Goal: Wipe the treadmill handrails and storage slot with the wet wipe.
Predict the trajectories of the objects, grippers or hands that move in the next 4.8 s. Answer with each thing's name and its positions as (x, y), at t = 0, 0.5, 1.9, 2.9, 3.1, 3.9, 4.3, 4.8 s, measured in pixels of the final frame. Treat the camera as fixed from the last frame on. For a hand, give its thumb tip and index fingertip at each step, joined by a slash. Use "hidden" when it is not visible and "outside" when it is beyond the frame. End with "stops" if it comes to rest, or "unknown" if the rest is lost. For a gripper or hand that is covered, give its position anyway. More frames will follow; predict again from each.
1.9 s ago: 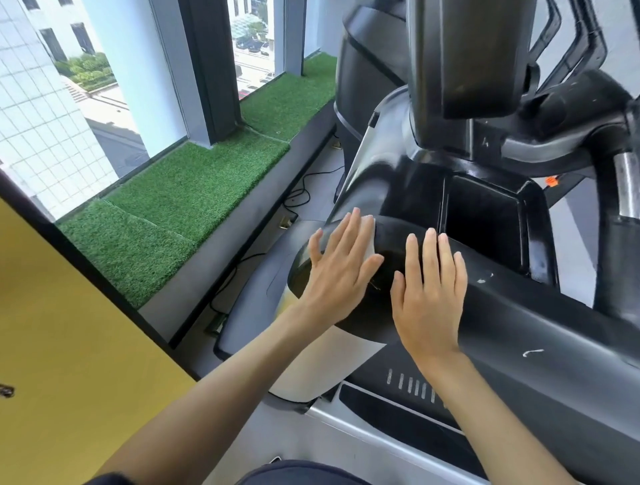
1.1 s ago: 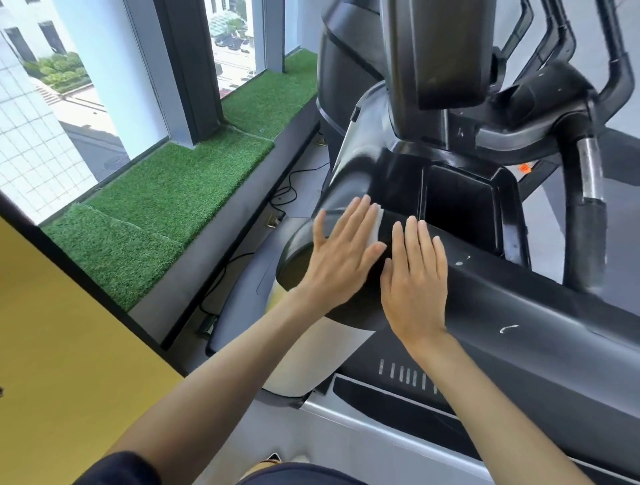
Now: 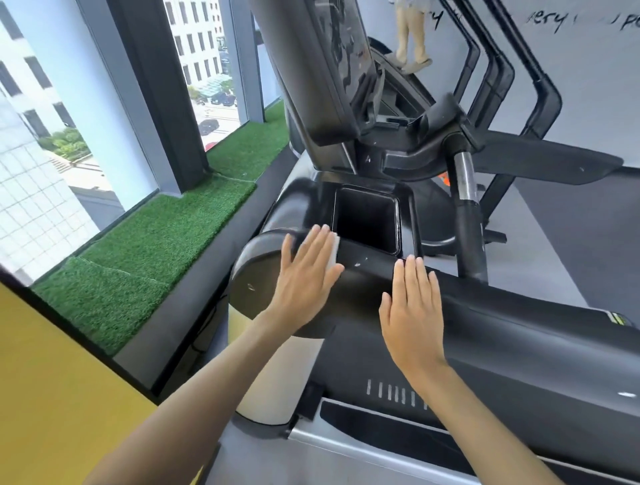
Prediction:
white wet wipe: (333, 249) (350, 251) (371, 255) (459, 285) (408, 269) (336, 247) (237, 269) (243, 287)
left hand: (335, 257)/(328, 233) (351, 260)/(344, 242) (374, 260)/(362, 245) (458, 296)/(447, 273) (403, 277)/(397, 255) (332, 257)/(327, 239) (241, 279)/(231, 263) (256, 294)/(231, 285)
right hand: (393, 290)/(408, 264) (394, 287)/(408, 263) (457, 308)/(462, 261) (489, 337)/(484, 286) (482, 349)/(480, 291) (383, 313)/(390, 277) (323, 311)/(318, 276) (318, 321)/(318, 277)

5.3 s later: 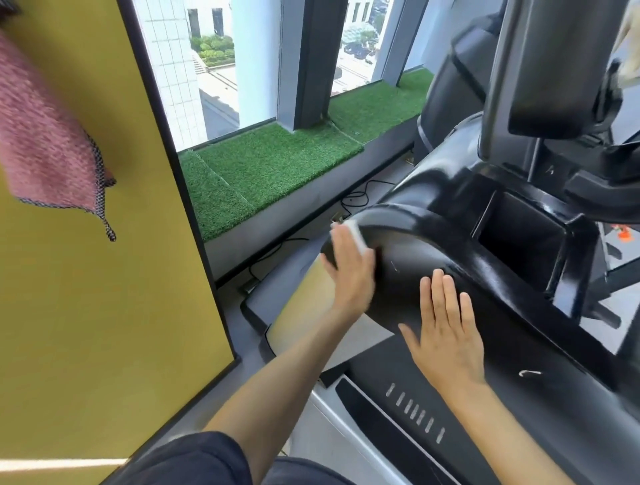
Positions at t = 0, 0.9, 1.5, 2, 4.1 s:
white wet wipe: (354, 235) (409, 282) (379, 239) (383, 240) hidden
left hand: (361, 248)/(351, 227) (412, 298)/(405, 260) (391, 255)/(369, 223) (396, 255)/(372, 222) (352, 261)/(349, 271)
right hand: (408, 320)/(433, 275) (416, 318)/(433, 275) (441, 334)/(467, 296) (453, 339)/(474, 300) (484, 366)/(499, 324)

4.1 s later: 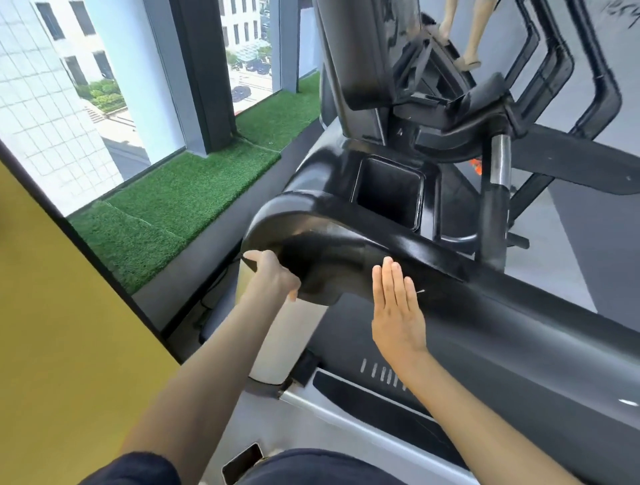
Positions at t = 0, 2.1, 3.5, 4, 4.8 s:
white wet wipe: hidden (355, 247) (393, 254) (456, 274) (441, 329)
left hand: (262, 253)/(268, 264) (388, 255)/(336, 239) (401, 273)/(385, 232) (415, 285)/(457, 262) (437, 312)/(434, 315)
right hand: (388, 303)/(384, 263) (463, 339)/(487, 288) (463, 359)/(492, 294) (470, 357)/(494, 295) (456, 323)/(450, 317)

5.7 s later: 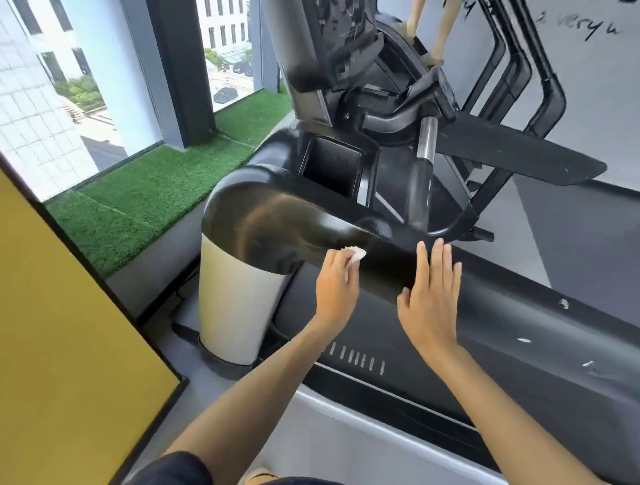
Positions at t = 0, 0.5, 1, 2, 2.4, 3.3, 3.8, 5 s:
white wet wipe: (354, 255) (346, 247) (301, 234) (275, 247) (306, 265) (388, 276) (416, 276) (398, 249)
left hand: (352, 260)/(356, 256) (341, 249)/(348, 248) (301, 236)/(306, 237) (273, 244)/(278, 248) (298, 258)/(301, 263) (380, 263)/(394, 281) (404, 280)/(416, 276) (391, 257)/(402, 250)
right hand: (414, 292)/(427, 245) (392, 297)/(425, 246) (391, 289)/(426, 244) (386, 286)/(419, 243) (386, 287)/(418, 243) (444, 305)/(483, 266) (455, 320)/(485, 272) (452, 327)/(480, 273)

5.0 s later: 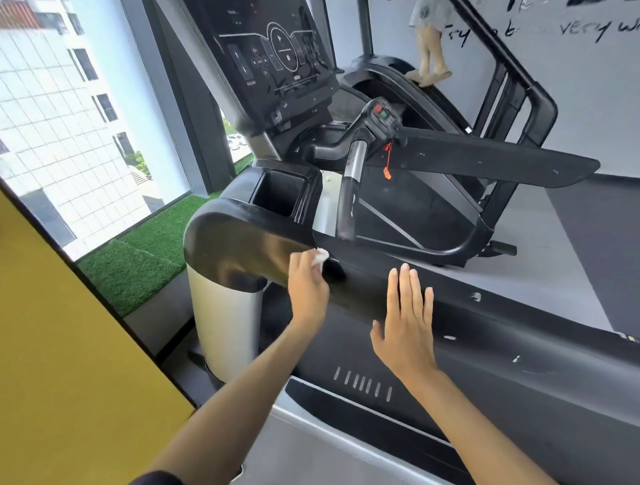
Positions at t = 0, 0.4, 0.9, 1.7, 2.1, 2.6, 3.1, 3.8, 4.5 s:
white wet wipe: (320, 257) (314, 285) (372, 312) (330, 320) (334, 300) (288, 302) (373, 340) (397, 330) (404, 315)
left hand: (313, 264)/(325, 258) (304, 299)/(316, 294) (358, 321)/(371, 317) (320, 328)/(331, 325) (328, 321)/(340, 305) (284, 304)/(289, 303) (363, 341)/(367, 338) (391, 338)/(397, 338) (394, 326)/(405, 320)
right hand: (381, 328)/(397, 273) (389, 333)/(397, 274) (400, 342)/(397, 274) (402, 340)/(397, 275) (400, 341)/(398, 275) (400, 338)/(397, 274) (418, 337)/(411, 282) (501, 375)/(523, 317) (496, 372)/(509, 312)

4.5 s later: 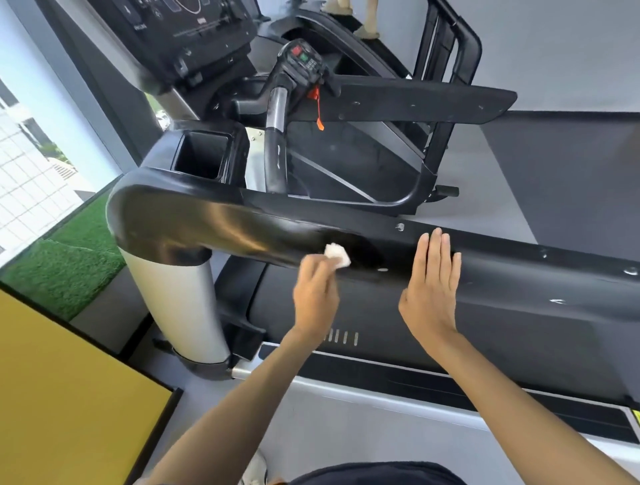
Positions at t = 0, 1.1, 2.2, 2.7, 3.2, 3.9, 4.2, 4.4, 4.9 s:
white wet wipe: (337, 255) (372, 270) (346, 271) (375, 283) (427, 298) (396, 262) (375, 231) (438, 259) (499, 272)
left hand: (329, 267)/(339, 259) (363, 284)/(376, 270) (345, 273)/(352, 277) (366, 292)/(374, 290) (412, 306)/(430, 302) (386, 270)/(405, 261) (372, 244)/(372, 237) (430, 269)/(443, 260) (496, 281)/(505, 274)
right hand: (425, 292)/(430, 236) (431, 299)/(428, 237) (478, 306)/(470, 247) (483, 307)/(469, 249) (489, 304)/(471, 248) (489, 302)/(469, 250) (485, 302)/(468, 249) (482, 306)/(468, 251) (541, 310)/(536, 255)

